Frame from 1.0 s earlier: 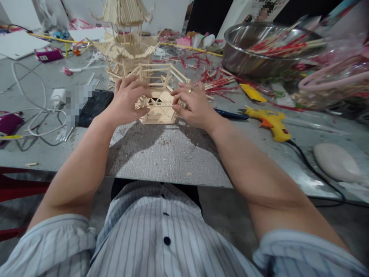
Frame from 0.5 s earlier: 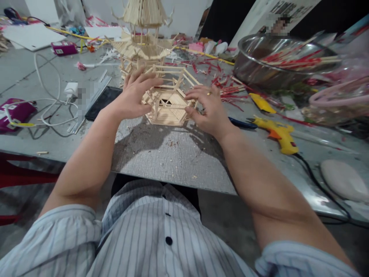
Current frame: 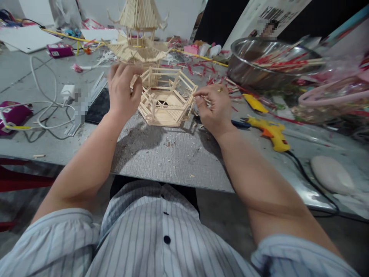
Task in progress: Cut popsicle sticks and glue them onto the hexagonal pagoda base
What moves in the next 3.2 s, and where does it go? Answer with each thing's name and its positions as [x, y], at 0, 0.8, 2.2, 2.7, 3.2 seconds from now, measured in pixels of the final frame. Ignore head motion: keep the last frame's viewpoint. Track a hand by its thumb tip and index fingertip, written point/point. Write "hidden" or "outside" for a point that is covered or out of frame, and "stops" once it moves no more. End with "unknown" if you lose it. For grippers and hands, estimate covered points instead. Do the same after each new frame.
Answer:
yellow hot glue gun: [271, 130] [271, 130] [271, 130] [267, 128] [309, 105]
left hand: [147, 90]/[150, 70] [188, 153]/[193, 152] [190, 161]/[186, 160] [184, 152]/[177, 153] [132, 93]/[134, 104]
right hand: [195, 97]/[190, 99] [205, 95]/[198, 96] [264, 95]/[264, 94] [262, 134]/[278, 134] [306, 121]/[298, 119]

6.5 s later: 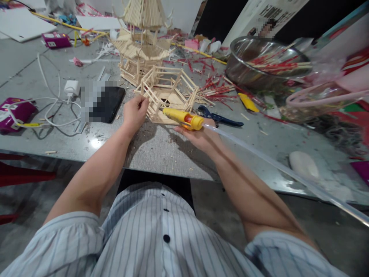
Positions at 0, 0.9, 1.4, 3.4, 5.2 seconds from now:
yellow hot glue gun: hidden [197, 105] hidden [211, 123] [286, 99]

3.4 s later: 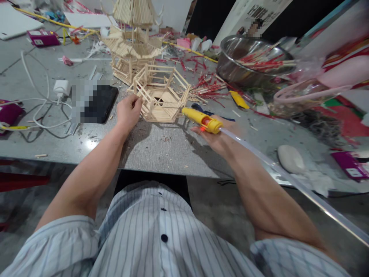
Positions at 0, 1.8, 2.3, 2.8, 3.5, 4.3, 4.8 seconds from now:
yellow hot glue gun: [203, 121] [273, 96] hidden hidden [258, 117] stops
left hand: [139, 100]/[140, 107] [139, 101]/[139, 107] [139, 101]/[139, 104] [138, 101]/[139, 104] [137, 103]/[139, 103] [132, 101]/[134, 98] [131, 99]/[135, 98]
right hand: [192, 126]/[202, 131] [261, 99]/[260, 106] unknown

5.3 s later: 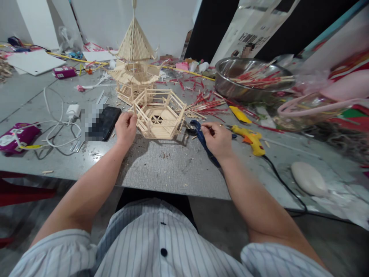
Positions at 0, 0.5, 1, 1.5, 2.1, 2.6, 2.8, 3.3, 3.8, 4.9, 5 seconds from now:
short wooden stick: hidden hidden hidden [191, 106] [163, 119] [162, 120] [161, 119] [205, 107] hidden hidden hidden
left hand: [134, 116]/[134, 122] [135, 113]/[133, 126] [136, 116]/[137, 122] [138, 117]/[138, 121] [140, 117]/[139, 121] [140, 117]/[139, 122] [140, 117]/[139, 122] [138, 117]/[139, 119] [139, 118]/[139, 118] [141, 120]/[142, 120] [141, 120]/[142, 120]
right hand: [202, 128]/[199, 127] [217, 111]/[215, 110] [204, 115]/[203, 114] [200, 109]/[193, 109] [170, 122]/[168, 122] [167, 125]/[169, 122] [167, 122]/[168, 120] [210, 110]/[208, 109] [192, 107]/[187, 106] [197, 106]/[202, 104] [196, 105]/[202, 103]

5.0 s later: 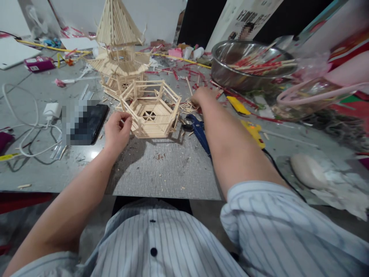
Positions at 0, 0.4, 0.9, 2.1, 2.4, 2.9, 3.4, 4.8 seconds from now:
long wooden stick: [190, 87] [208, 64] [213, 65] [178, 117] [177, 117] [180, 117] [179, 117] [170, 119]
left hand: [130, 120]/[131, 119] [129, 119]/[130, 120] [127, 118]/[128, 118] [145, 126]/[137, 113] [145, 124]/[137, 111] [154, 125]/[143, 116] [148, 121]/[143, 119] [145, 120]/[142, 120]
right hand: [190, 98]/[197, 96] [201, 81]/[203, 86] [205, 85]/[209, 80] [203, 114]/[207, 117] [201, 115]/[205, 118] [202, 114]/[204, 117] [202, 114]/[205, 118] [172, 121]/[168, 120]

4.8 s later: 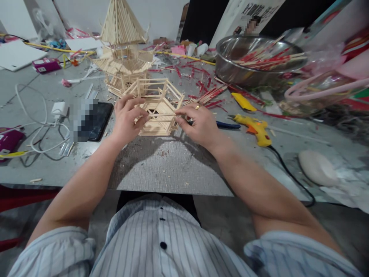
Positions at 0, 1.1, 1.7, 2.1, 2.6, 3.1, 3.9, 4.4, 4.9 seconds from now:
blue cutting pliers: [225, 125] [225, 125] [225, 125] [225, 125] [225, 125] [225, 125] [225, 125] [215, 119] [282, 75]
long wooden stick: [173, 115] [171, 115] [172, 115] [172, 115] [172, 115] [179, 121] [200, 96] [212, 158] [193, 131]
left hand: [149, 117]/[145, 117] [148, 118]/[145, 117] [148, 118]/[145, 116] [148, 118]/[146, 116] [150, 119]/[146, 115] [176, 126]/[172, 124] [170, 117]/[168, 126] [184, 150]/[180, 158] [170, 135]/[169, 143]
right hand: [175, 118]/[172, 116] [175, 117]/[173, 119] [176, 116]/[173, 117] [176, 116]/[174, 117] [176, 116]/[173, 117] [179, 122]/[177, 123] [220, 109]/[222, 111] [203, 125]/[215, 131] [242, 96]/[239, 101]

